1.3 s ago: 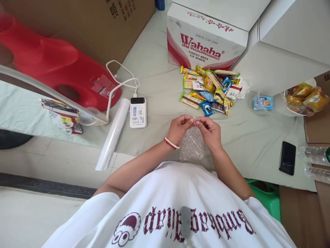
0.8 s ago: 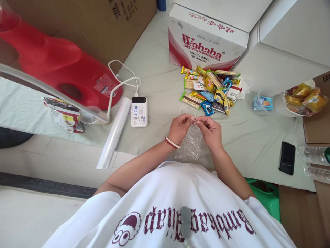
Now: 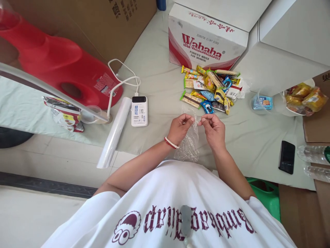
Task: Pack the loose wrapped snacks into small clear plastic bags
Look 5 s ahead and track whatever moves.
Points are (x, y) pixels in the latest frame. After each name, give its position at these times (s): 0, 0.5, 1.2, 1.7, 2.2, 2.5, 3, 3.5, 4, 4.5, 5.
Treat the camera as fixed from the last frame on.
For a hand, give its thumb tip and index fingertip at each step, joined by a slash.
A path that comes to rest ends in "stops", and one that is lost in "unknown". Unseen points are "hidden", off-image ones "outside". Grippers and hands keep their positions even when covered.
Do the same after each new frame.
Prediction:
clear plastic sheet: (189, 143) (189, 142) (193, 142) (194, 143) (202, 139) (204, 124) (204, 124) (208, 125) (202, 126) (201, 118) (204, 133)
left hand: (197, 118)/(193, 123) (195, 116)/(189, 123) (198, 121)/(196, 125) (197, 122)/(197, 125) (193, 117)/(188, 122) (193, 117)/(187, 122) (191, 115)/(185, 121) (191, 117)/(187, 122) (192, 117)/(187, 123) (196, 118)/(194, 123) (192, 119)/(187, 124)
right hand: (202, 118)/(202, 118) (203, 118)/(203, 120) (207, 118)/(205, 115) (199, 121)/(199, 123) (203, 120)/(203, 123) (209, 119)/(209, 120) (203, 121)/(201, 121) (199, 122)/(198, 123) (202, 119)/(201, 121) (205, 119)/(203, 122) (221, 122)/(217, 125)

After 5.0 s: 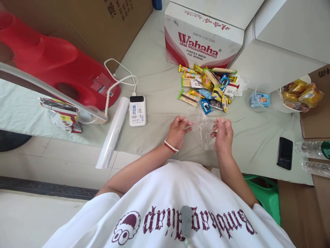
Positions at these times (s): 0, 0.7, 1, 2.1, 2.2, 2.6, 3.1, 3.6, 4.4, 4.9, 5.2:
clear plastic sheet: (202, 131) (195, 131) (199, 129) (189, 127) (193, 125) (188, 126) (189, 131) (176, 134) (186, 141) (182, 135) (186, 131)
left hand: (189, 117)/(185, 122) (184, 119)/(191, 125) (175, 126)/(181, 131) (163, 132)/(166, 128) (168, 134)/(176, 134) (173, 153)/(178, 128) (175, 143)/(180, 131) (158, 155)/(167, 155) (202, 149)/(199, 139) (173, 108)/(174, 111) (172, 109)/(175, 103)
right hand: (218, 119)/(215, 122) (205, 122)/(205, 127) (207, 126)/(211, 129) (214, 127)/(215, 126) (217, 124)/(218, 118) (207, 139)/(202, 140) (217, 143)/(209, 141) (191, 134)/(191, 124) (196, 135)/(197, 122) stops

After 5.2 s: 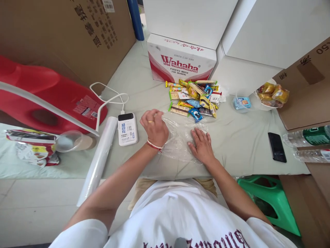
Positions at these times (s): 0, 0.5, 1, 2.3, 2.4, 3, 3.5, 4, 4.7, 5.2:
clear plastic sheet: (181, 140) (185, 138) (181, 145) (181, 145) (181, 145) (179, 146) (181, 142) (181, 136) (178, 141) (188, 139)
light blue snack packet: (193, 103) (193, 103) (193, 102) (181, 143) (181, 143) (181, 143) (181, 143) (183, 141) (179, 142) (183, 140)
left hand: (164, 121)/(166, 115) (169, 151)/(171, 132) (172, 164)/(171, 137) (164, 155)/(166, 140) (164, 155)/(166, 140) (161, 160)/(167, 147) (161, 152)/(164, 153) (163, 137)/(159, 139) (160, 135)/(158, 133) (180, 144)/(185, 141)
right hand: (189, 143)/(191, 131) (204, 141)/(203, 131) (200, 102)/(198, 102) (187, 99)/(184, 100) (187, 97)/(185, 99) (198, 174)/(193, 165) (203, 149)/(200, 150) (206, 138)/(204, 138) (184, 136)/(176, 136) (186, 153)/(178, 148)

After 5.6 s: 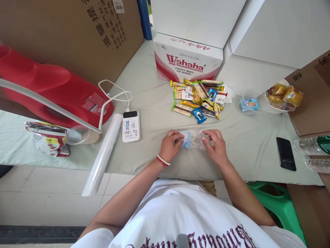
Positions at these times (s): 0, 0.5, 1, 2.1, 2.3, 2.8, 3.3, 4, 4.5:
clear plastic sheet: (193, 138) (193, 136) (184, 137) (250, 97) stops
light blue snack packet: (185, 140) (183, 138) (182, 137) (249, 96) stops
clear plastic sheet: hidden hidden hidden hidden hidden (245, 81) (190, 139) (177, 144) (174, 145)
small folded plastic sheet: hidden hidden hidden hidden hidden hidden hidden (200, 143) (217, 141)
left hand: (181, 139)/(185, 138) (180, 145)/(189, 142) (181, 144)/(186, 145) (149, 167)/(147, 167) (146, 167)/(144, 168) (140, 170)/(140, 171) (184, 132)/(185, 135) (165, 135)/(162, 140) (168, 136)/(166, 141)
right hand: (202, 140)/(202, 133) (208, 133)/(209, 128) (191, 136)/(187, 135) (258, 87)/(259, 91) (240, 88)/(240, 87) (252, 81)/(251, 80) (198, 137)/(199, 138) (202, 137)/(205, 141) (184, 145)/(185, 140)

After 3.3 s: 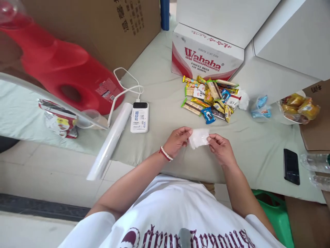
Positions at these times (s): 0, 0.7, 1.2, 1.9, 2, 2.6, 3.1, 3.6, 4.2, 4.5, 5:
clear plastic sheet: (199, 138) (184, 141) (181, 141) (196, 146) (198, 143) (200, 144) (201, 154) (202, 152) (204, 136) (200, 141) (197, 140)
small folded plastic sheet: hidden (207, 144) (229, 141) stops
left hand: (194, 130)/(193, 134) (174, 131)/(170, 135) (177, 132)/(174, 137) (177, 146)/(180, 142) (182, 151)/(187, 148) (179, 138)/(181, 133) (196, 155)/(196, 156) (193, 147)/(192, 151) (199, 137)/(196, 139) (198, 132)/(193, 136) (187, 127)/(186, 131)
right hand: (207, 138)/(207, 138) (212, 138)/(213, 143) (192, 144)/(193, 138) (213, 145)/(214, 142) (206, 150)/(208, 142) (210, 157)/(211, 159) (208, 153)/(208, 154) (210, 156)/(209, 154) (210, 145)/(210, 146) (207, 137)/(203, 138) (202, 135)/(202, 137)

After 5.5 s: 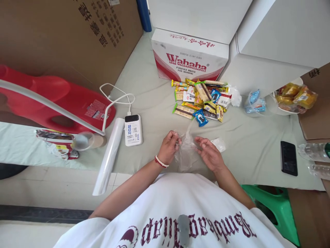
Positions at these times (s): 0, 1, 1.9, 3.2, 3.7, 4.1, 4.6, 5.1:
clear plastic sheet: (187, 149) (183, 146) (181, 141) (181, 145) (181, 145) (181, 145) (177, 151) (180, 146)
yellow snack packet with black stripe: (210, 107) (210, 107) (210, 107) (222, 104) (216, 111) (201, 123) (179, 143) (179, 143)
left hand: (179, 132)/(176, 139) (157, 135)/(157, 141) (160, 144)/(148, 134) (169, 155)/(170, 140) (169, 155)/(170, 140) (172, 157)/(171, 140) (158, 165)/(169, 154) (159, 147)/(164, 144)
right hand: (202, 144)/(200, 144) (210, 139)/(210, 140) (204, 123)/(205, 121) (224, 106)/(225, 106) (211, 115)/(219, 112) (202, 132)/(205, 124) (191, 163)/(189, 154) (199, 151)/(198, 152)

